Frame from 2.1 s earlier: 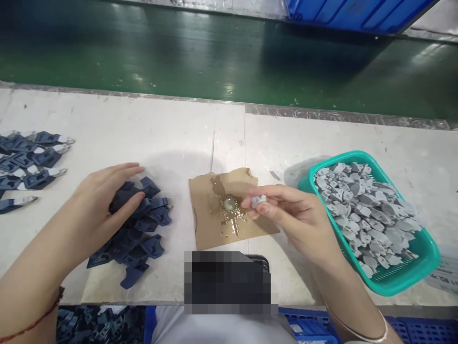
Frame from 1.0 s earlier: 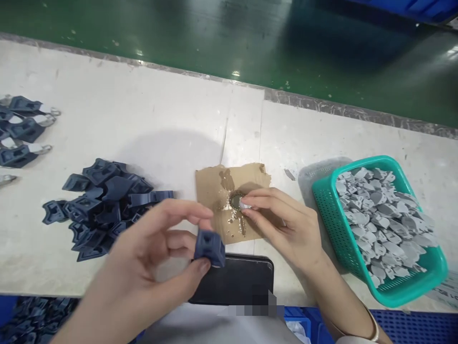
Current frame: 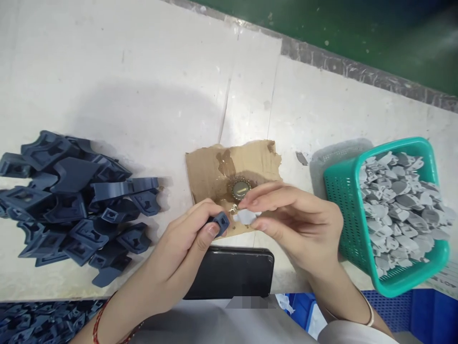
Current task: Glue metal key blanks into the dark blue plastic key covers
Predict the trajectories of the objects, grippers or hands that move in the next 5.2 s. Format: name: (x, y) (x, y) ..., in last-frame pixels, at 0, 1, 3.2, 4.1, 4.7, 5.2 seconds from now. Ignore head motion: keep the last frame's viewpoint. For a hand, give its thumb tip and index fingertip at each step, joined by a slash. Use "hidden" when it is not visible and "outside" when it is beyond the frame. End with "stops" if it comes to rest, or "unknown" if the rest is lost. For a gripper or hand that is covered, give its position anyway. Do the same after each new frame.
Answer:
dark blue plastic key cover: (219, 224) (212, 231) hidden hidden hidden hidden
small grey key piece: (245, 217) (230, 229) outside outside outside hidden
dark blue plastic key cover: (125, 188) (125, 188) (125, 188) (103, 179) (204, 240) (211, 237)
small grey key piece: hidden hidden (370, 206) (264, 194) (253, 197) (244, 196)
right hand: (246, 221)/(248, 215) (240, 236)/(234, 240) (352, 209)/(393, 203) (265, 201)/(260, 195) (257, 204)/(246, 202) (252, 202)/(237, 202)

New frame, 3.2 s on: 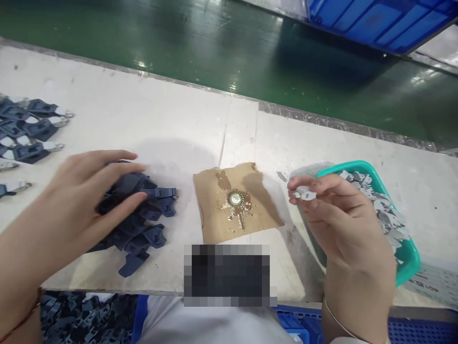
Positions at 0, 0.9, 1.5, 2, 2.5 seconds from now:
dark blue plastic key cover: (157, 193) (158, 180) (210, 224) (215, 225) (219, 228)
small grey key piece: (305, 194) (251, 196) (245, 200) (239, 200) (246, 209)
right hand: (298, 198)/(312, 191) (252, 201)/(248, 195) (248, 205)/(240, 202) (245, 205)/(234, 203) (246, 211)/(247, 206)

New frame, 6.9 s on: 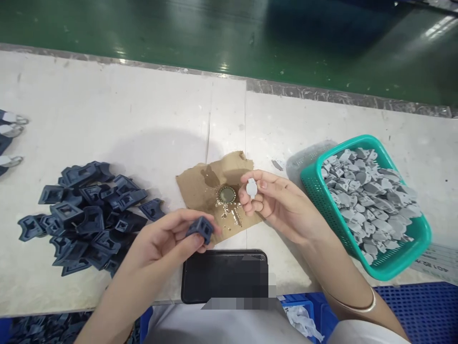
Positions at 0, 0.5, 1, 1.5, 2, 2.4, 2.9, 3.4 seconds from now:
dark blue plastic key cover: (201, 229) (212, 222) (212, 221) (207, 231) (212, 231) (215, 252) (220, 255) (221, 256)
small grey key piece: (251, 188) (238, 193) (235, 197) (245, 193) (244, 207) (240, 230) (232, 243) (232, 249)
left hand: (206, 229)/(212, 224) (214, 224)/(223, 216) (212, 224)/(222, 213) (218, 232)/(217, 224) (219, 236)/(233, 221) (223, 254)/(222, 273) (230, 260)/(222, 277) (230, 259)/(222, 281)
right hand: (252, 184)/(242, 182) (240, 195)/(238, 195) (238, 199)/(234, 199) (247, 193)/(246, 189) (248, 208)/(245, 202) (243, 231)/(239, 227) (234, 243)/(235, 242) (234, 246)/(233, 248)

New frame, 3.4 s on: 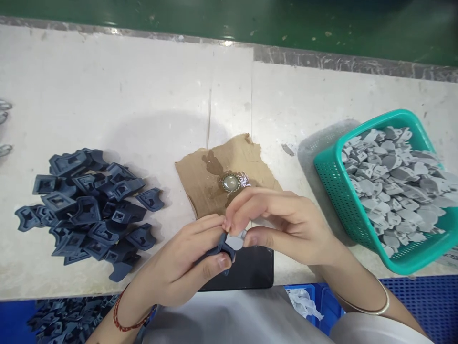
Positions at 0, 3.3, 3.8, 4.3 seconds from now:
dark blue plastic key cover: (223, 250) hidden outside outside
small grey key piece: (235, 241) hidden outside outside
dark blue plastic key cover: hidden hidden (126, 193) (114, 181)
small grey key piece: hidden (315, 178) (251, 184) (232, 183)
right hand: (237, 240)/(236, 243) (319, 170)/(309, 172) (248, 182)/(252, 189) (233, 187)/(238, 199)

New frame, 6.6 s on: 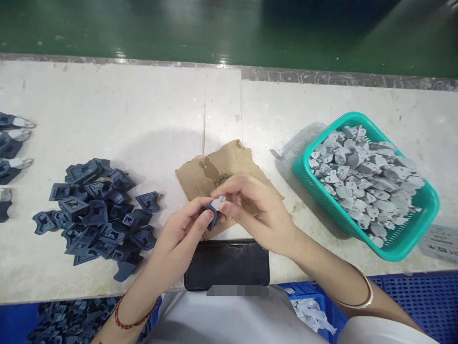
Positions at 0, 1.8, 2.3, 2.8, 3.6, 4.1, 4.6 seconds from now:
small grey key piece: (218, 203) hidden hidden outside stops
small grey key piece: (276, 154) (277, 154) (255, 171) (250, 181) (255, 164) (265, 154) (265, 154)
dark blue plastic key cover: (148, 202) (148, 202) (148, 202) (148, 202) (149, 204) (142, 206) (164, 209)
right hand: (216, 215)/(213, 199) (281, 155)/(274, 156) (256, 175)/(254, 175) (246, 184)/(246, 180) (255, 167)/(254, 167) (330, 163)/(314, 161) (341, 192)/(342, 191)

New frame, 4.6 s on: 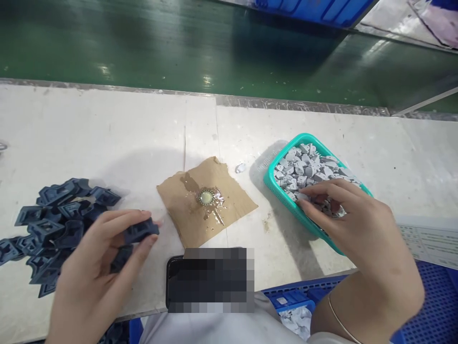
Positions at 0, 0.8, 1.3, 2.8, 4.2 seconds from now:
dark blue plastic key cover: (145, 225) (182, 226) (195, 227) (188, 229) (195, 231)
small grey key piece: (303, 197) (222, 196) (208, 197) (216, 205) (200, 224)
right hand: (300, 199)/(301, 198) (214, 190)/(220, 192) (206, 195)/(213, 206) (216, 194)/(220, 201) (196, 221)/(203, 231)

